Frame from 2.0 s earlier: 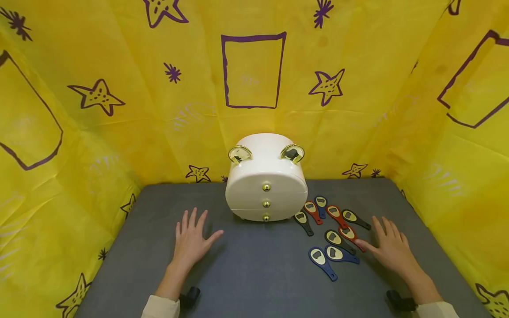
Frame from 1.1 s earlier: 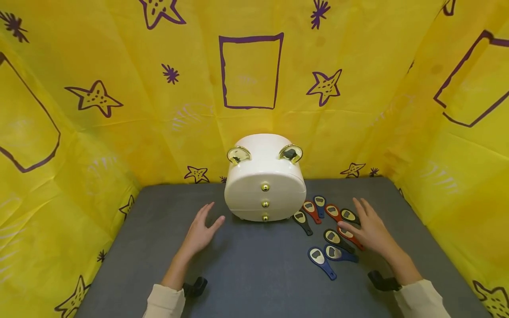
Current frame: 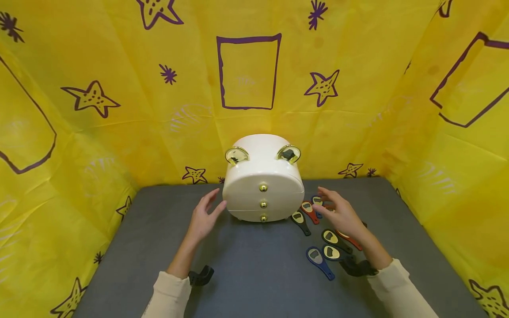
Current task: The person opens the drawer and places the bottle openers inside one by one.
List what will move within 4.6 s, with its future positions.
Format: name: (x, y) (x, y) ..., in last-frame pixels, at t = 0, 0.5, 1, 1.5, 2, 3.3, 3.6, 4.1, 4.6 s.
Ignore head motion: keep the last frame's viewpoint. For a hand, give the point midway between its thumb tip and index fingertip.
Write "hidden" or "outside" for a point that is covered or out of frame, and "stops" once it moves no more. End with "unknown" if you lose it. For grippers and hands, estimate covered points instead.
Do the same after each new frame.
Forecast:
white drawer with gold knob: (263, 185) (263, 185) (263, 185) (263, 185) (263, 186) (264, 207) stops
left hand: (218, 197) (218, 188) (220, 181) stops
right hand: (314, 197) (296, 198) (274, 196) (260, 194) (257, 192) (260, 223) (260, 227) (264, 228) (315, 202)

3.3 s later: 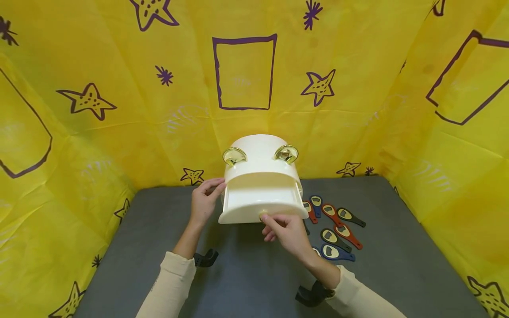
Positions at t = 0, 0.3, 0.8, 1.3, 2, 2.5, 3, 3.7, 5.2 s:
black bottle opener: (350, 217) (350, 217) (350, 217) (350, 217) (350, 217) (349, 217) (349, 217) (352, 211) (314, 175)
right hand: (258, 223) (259, 227) (263, 229) (313, 201) (347, 208) (356, 224) (354, 223) (355, 218) (318, 182)

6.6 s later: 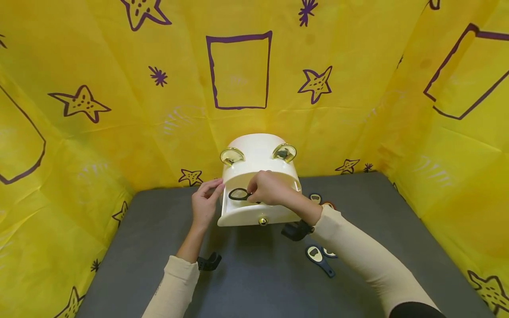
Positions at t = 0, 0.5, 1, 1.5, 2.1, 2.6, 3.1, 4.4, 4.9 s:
red bottle opener: (345, 233) (345, 233) (345, 233) (345, 233) (345, 233) (345, 233) (345, 233) (347, 233) (355, 229)
right hand: (247, 200) (239, 200) (256, 187) (291, 182) (323, 187) (336, 202) (346, 228) (352, 239) (361, 235)

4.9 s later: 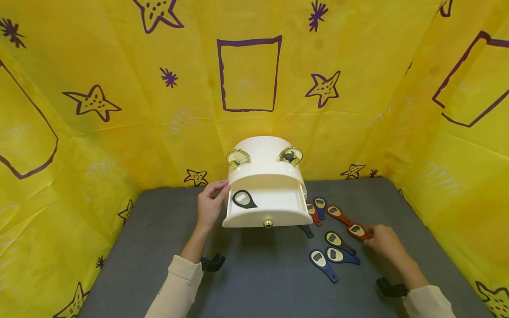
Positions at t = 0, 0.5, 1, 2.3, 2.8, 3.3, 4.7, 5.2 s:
red bottle opener: (362, 233) (364, 227) (359, 217) (341, 184) (319, 173) (300, 171) (268, 194) (264, 197)
right hand: (367, 240) (368, 234) (365, 225) (347, 191) (326, 180) (307, 177) (271, 200) (267, 200)

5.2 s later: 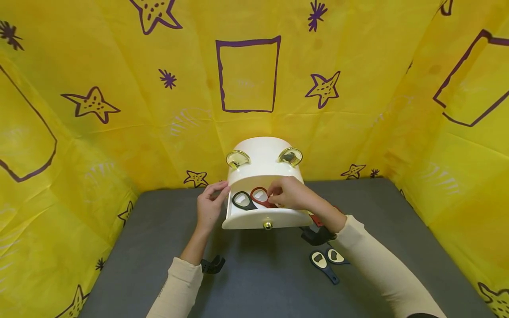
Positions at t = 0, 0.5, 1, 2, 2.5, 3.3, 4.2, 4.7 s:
blue bottle opener: (340, 258) (340, 258) (340, 258) (341, 258) (343, 259) (343, 261) (344, 257) (350, 239)
right hand: (266, 201) (291, 198) (320, 211) (341, 260) (349, 268) (349, 271) (350, 267) (354, 250)

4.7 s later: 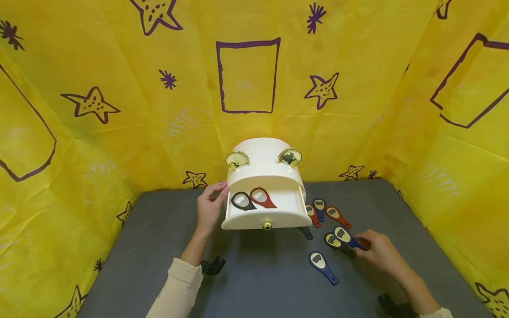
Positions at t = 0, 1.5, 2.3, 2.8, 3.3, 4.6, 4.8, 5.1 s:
blue bottle opener: (348, 239) (335, 200) (309, 187) (294, 190) (284, 195) stops
right hand: (353, 250) (342, 208) (315, 195) (300, 197) (288, 201) (280, 194) (281, 193) (281, 209)

